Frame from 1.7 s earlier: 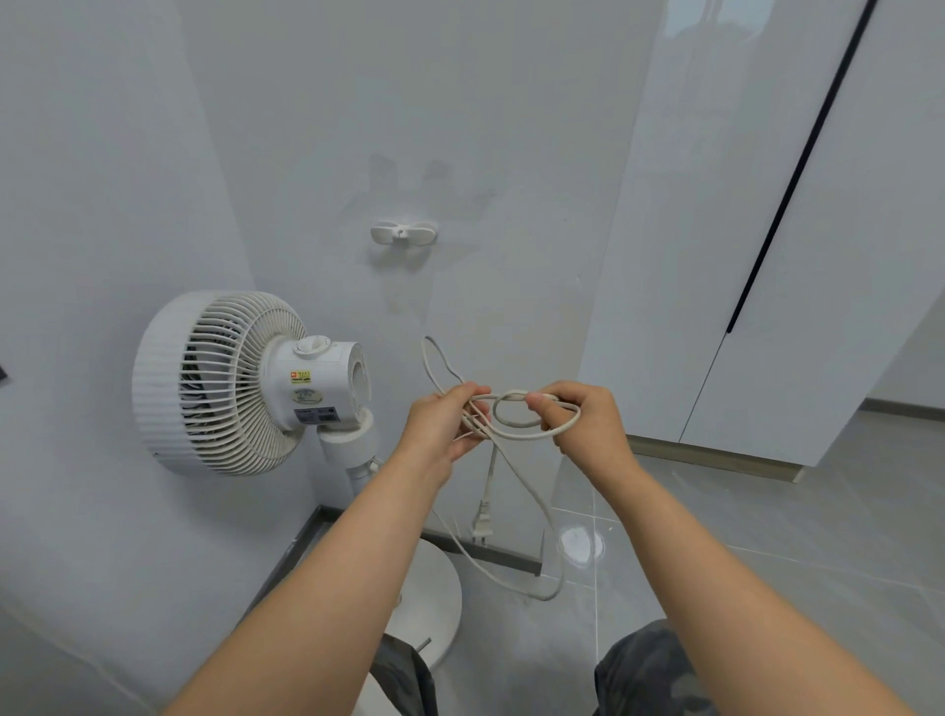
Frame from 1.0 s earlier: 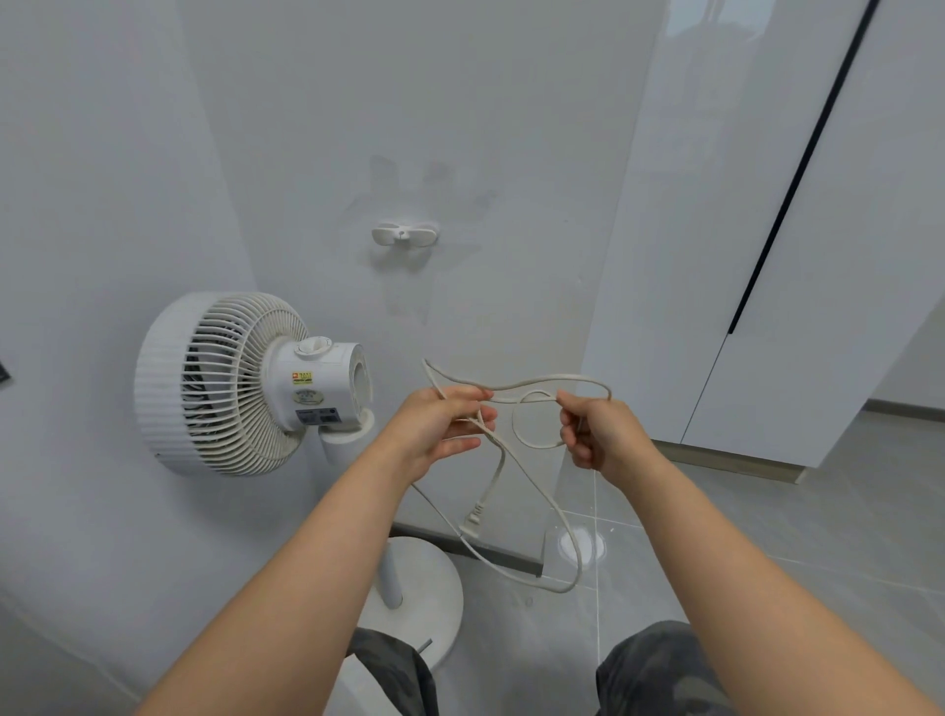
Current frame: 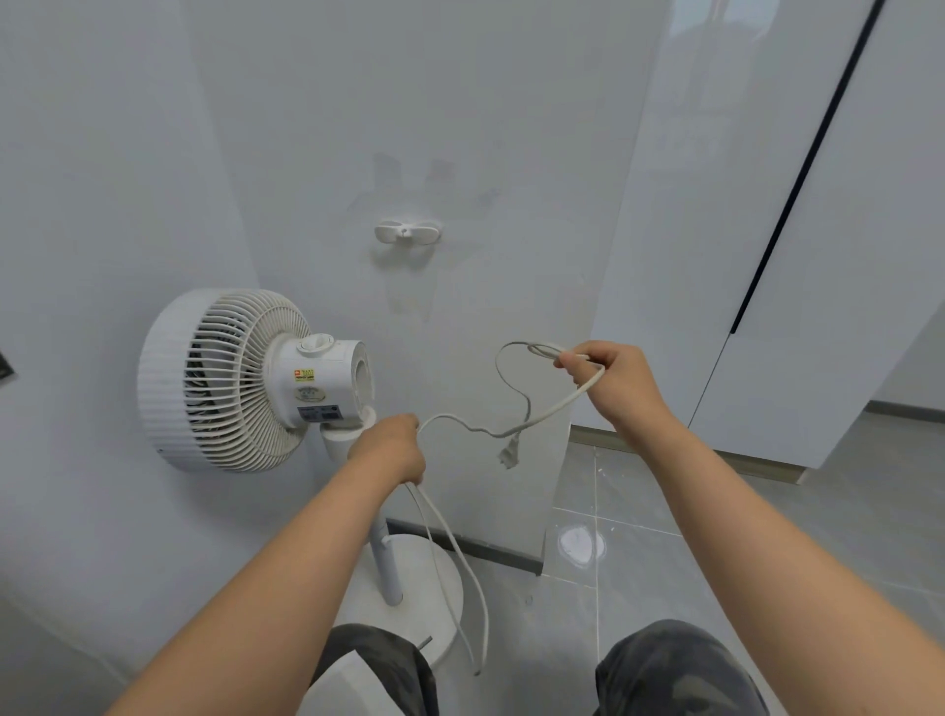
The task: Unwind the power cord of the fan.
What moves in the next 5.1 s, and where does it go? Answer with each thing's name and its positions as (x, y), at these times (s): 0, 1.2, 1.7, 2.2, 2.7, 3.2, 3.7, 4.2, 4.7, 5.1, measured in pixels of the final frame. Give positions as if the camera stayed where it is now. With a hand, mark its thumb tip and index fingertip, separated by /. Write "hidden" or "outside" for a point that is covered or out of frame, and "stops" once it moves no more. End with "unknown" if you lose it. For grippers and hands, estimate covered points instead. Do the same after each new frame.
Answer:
white fan power cord with plug: (487, 433) (532, 440) (532, 376) (558, 369) (545, 394) (554, 453) (581, 463) (559, 442) (558, 456) (534, 480)
left hand: (416, 480)/(414, 433) (446, 355)/(461, 365) (427, 337)/(445, 339) (428, 339)/(448, 354) (451, 357)/(470, 382) (479, 369)/(489, 399) (478, 398)/(498, 406) (482, 378)/(496, 384) (493, 390)/(507, 402) (486, 418)/(490, 441)
right hand: (561, 354)/(552, 370) (524, 391)/(515, 384) (543, 410)/(541, 422) (563, 421)/(569, 448) (575, 432)/(567, 412) (509, 388)/(515, 405) (537, 382)/(537, 403) (561, 388)/(551, 406) (532, 385)/(537, 391) (570, 368)/(561, 367)

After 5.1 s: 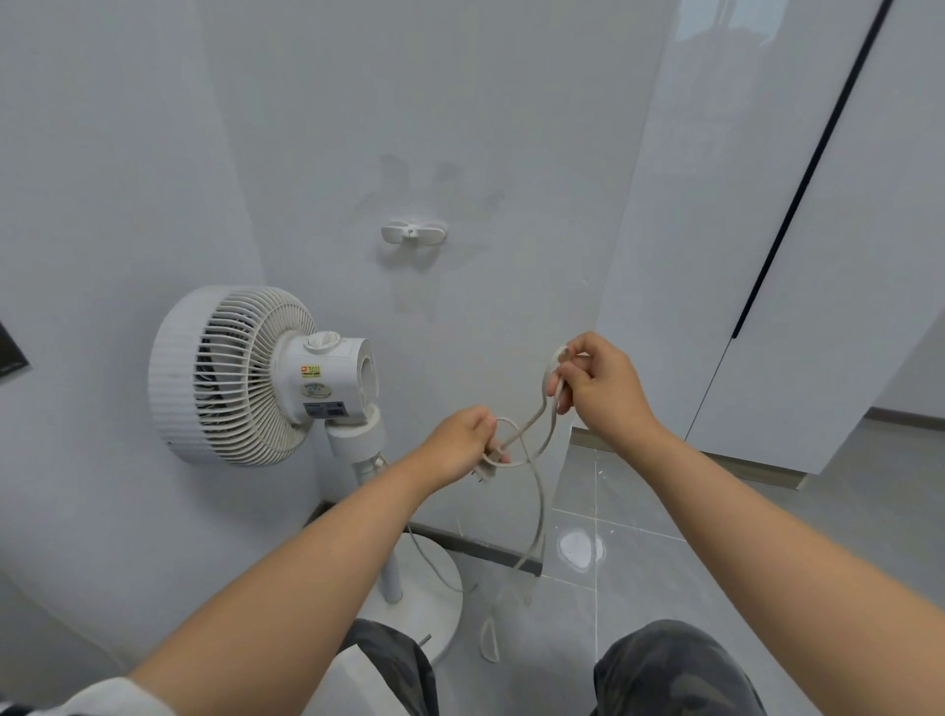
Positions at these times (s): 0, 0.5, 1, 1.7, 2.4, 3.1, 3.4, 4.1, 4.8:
white fan power cord with plug: (536, 475) (525, 481) (546, 498) (520, 476) (502, 475) (470, 474) (479, 460) (452, 461) (423, 383)
left hand: (490, 415)/(493, 437) (476, 415)/(484, 430) (494, 407)/(501, 426) (479, 400)/(483, 410) (479, 377)/(487, 387) (475, 330)/(479, 351) (459, 322)/(449, 349) (464, 332)/(474, 347) (402, 286)/(421, 291)
right hand: (572, 366)/(564, 365) (547, 431)/(521, 414) (535, 444)/(537, 441) (560, 356)/(549, 371) (566, 326)/(557, 318) (497, 358)/(483, 367) (517, 347)/(510, 356) (510, 329)/(506, 352) (527, 276)/(510, 283)

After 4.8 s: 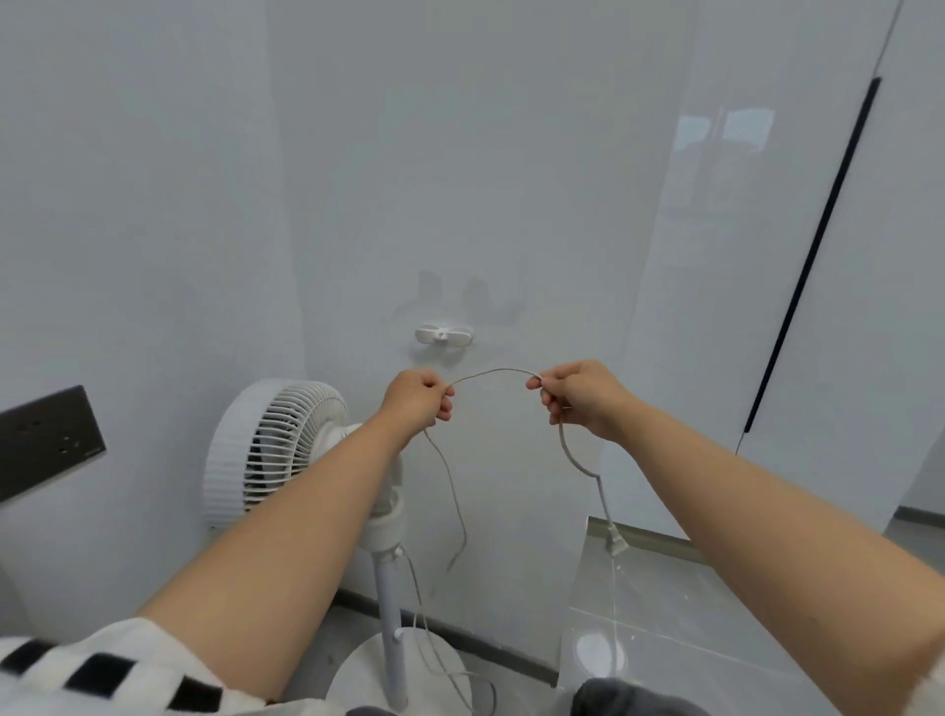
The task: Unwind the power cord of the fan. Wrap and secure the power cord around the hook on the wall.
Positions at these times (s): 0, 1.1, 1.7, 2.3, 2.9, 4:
white fan power cord with plug: (450, 480) (375, 404) (366, 402) (389, 419) (421, 406) (434, 411)
left hand: (435, 391)/(452, 396) (360, 333)/(371, 334) (398, 311)/(402, 325) (404, 337)/(407, 340) (420, 351)/(423, 355) (416, 348)/(428, 346)
right hand: (545, 386)/(530, 392) (476, 332)/(462, 340) (455, 313)/(450, 320) (471, 326)/(479, 337) (463, 359)/(456, 372) (436, 381)/(435, 387)

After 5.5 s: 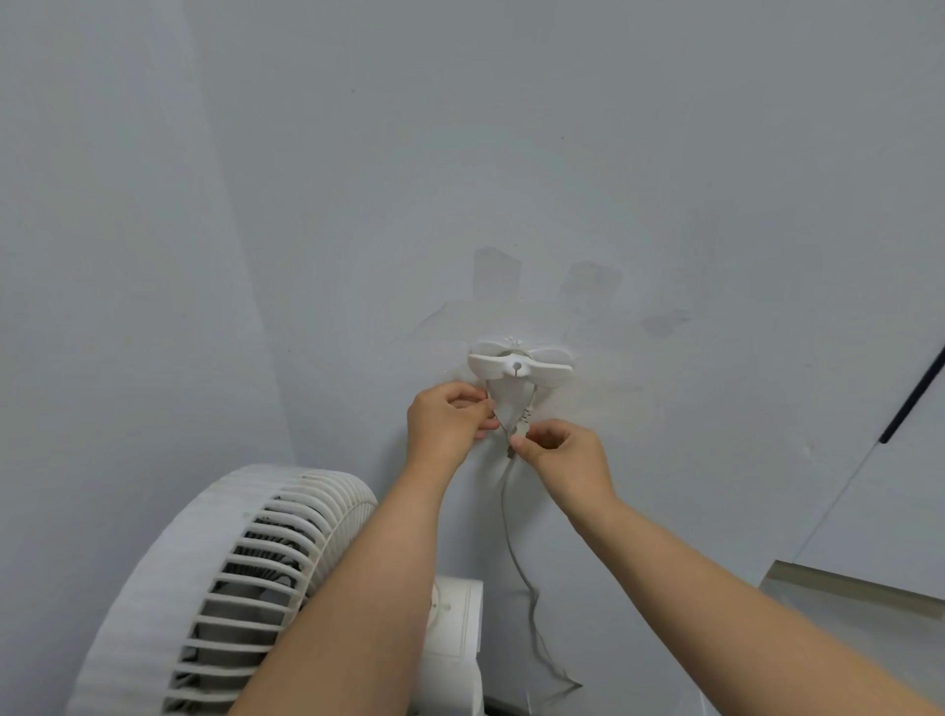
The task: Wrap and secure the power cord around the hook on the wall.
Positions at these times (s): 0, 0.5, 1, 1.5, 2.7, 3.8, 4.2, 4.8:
white fan power cord with plug: (503, 505) (468, 502) (452, 504) (456, 508) (468, 529) (466, 523) (471, 516) (472, 512)
left hand: (489, 403)/(490, 402) (474, 389)/(475, 375) (463, 387)/(466, 374) (468, 391)/(473, 383) (513, 372)/(503, 344) (518, 374)/(513, 359) (513, 363)/(507, 357) (502, 361)/(501, 360)
right hand: (510, 437)/(514, 446) (537, 450)/(552, 454) (540, 489)/(528, 453) (507, 488)/(504, 465) (510, 324)/(523, 319) (531, 334)/(533, 339) (530, 370)/(525, 367) (542, 387)/(523, 389)

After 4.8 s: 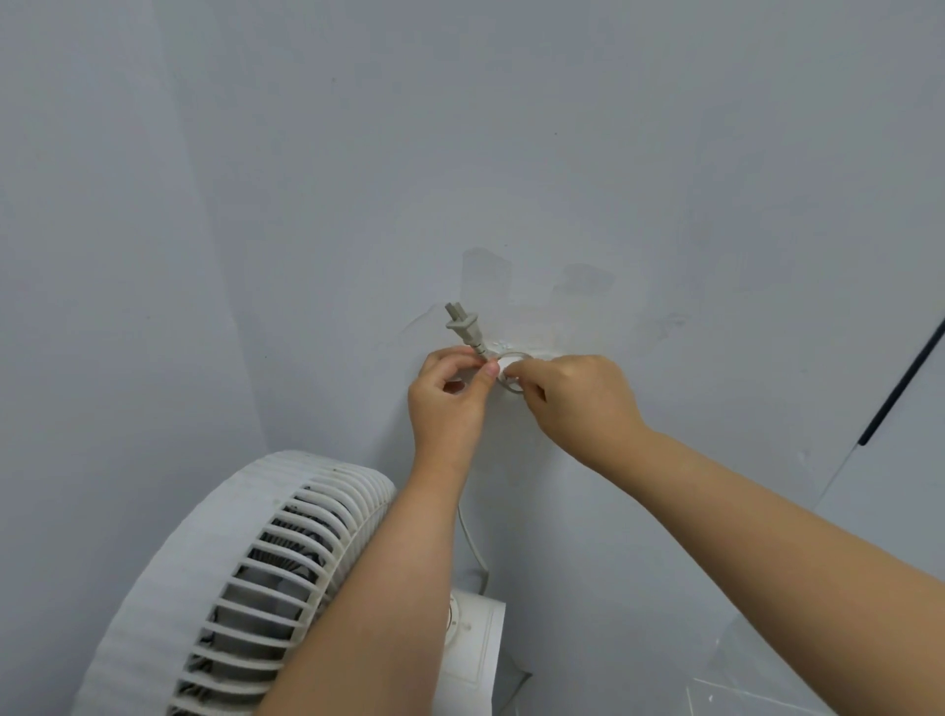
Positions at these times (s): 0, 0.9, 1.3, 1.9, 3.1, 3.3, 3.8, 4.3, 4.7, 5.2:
left hand: (494, 365)/(493, 364) (500, 367)/(496, 358) (497, 360)/(492, 334) (509, 360)/(498, 346) (502, 358)/(495, 344) (507, 358)/(499, 346) (510, 355)/(502, 340) (509, 352)/(501, 338) (508, 354)/(500, 337) (502, 351)/(493, 345)
right hand: (536, 392)/(516, 395) (513, 367)/(511, 361) (516, 369)/(536, 363) (508, 370)/(528, 382) (511, 372)/(528, 383) (509, 370)/(526, 381) (512, 373)/(527, 382) (510, 375)/(528, 380) (506, 371)/(540, 383) (507, 365)/(540, 373)

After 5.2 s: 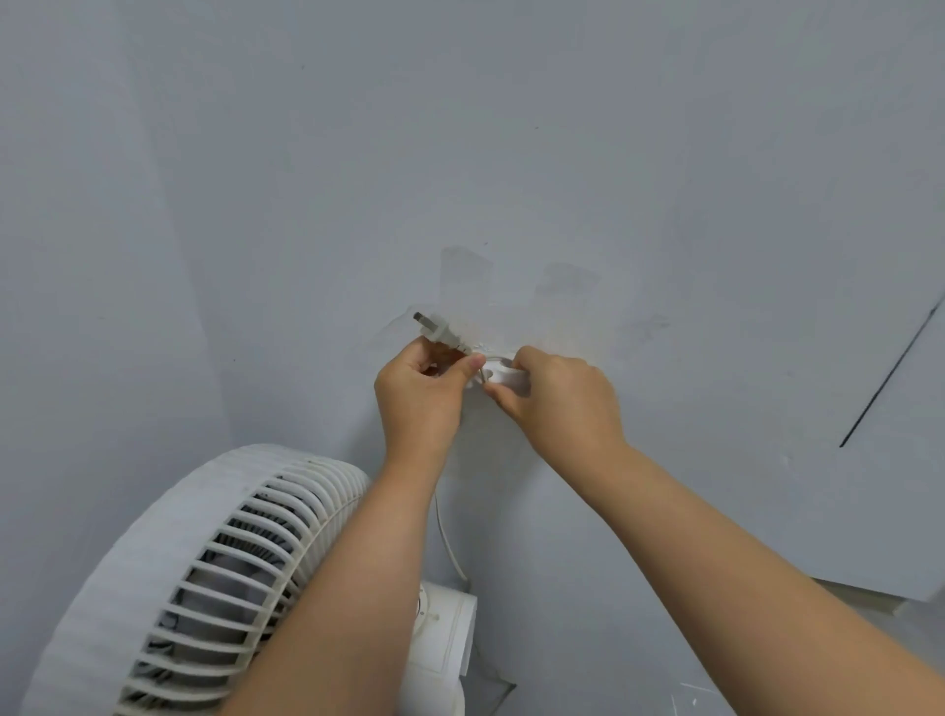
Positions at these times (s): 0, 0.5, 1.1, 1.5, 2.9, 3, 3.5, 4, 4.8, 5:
left hand: (482, 353)/(473, 348) (482, 350)/(476, 343) (474, 361)/(465, 347) (479, 362)/(478, 343) (483, 361)/(484, 354) (485, 363)/(487, 356) (489, 382)/(485, 359) (482, 382)/(482, 365) (476, 381)/(467, 352) (466, 380)/(448, 341)
right hand: (487, 368)/(521, 377) (488, 367)/(521, 373) (492, 370)/(522, 375) (494, 369)/(525, 379) (474, 334)/(468, 323) (477, 328)/(471, 317) (478, 329)/(474, 318) (487, 330)/(488, 325) (490, 319)/(496, 316) (503, 316)/(511, 313)

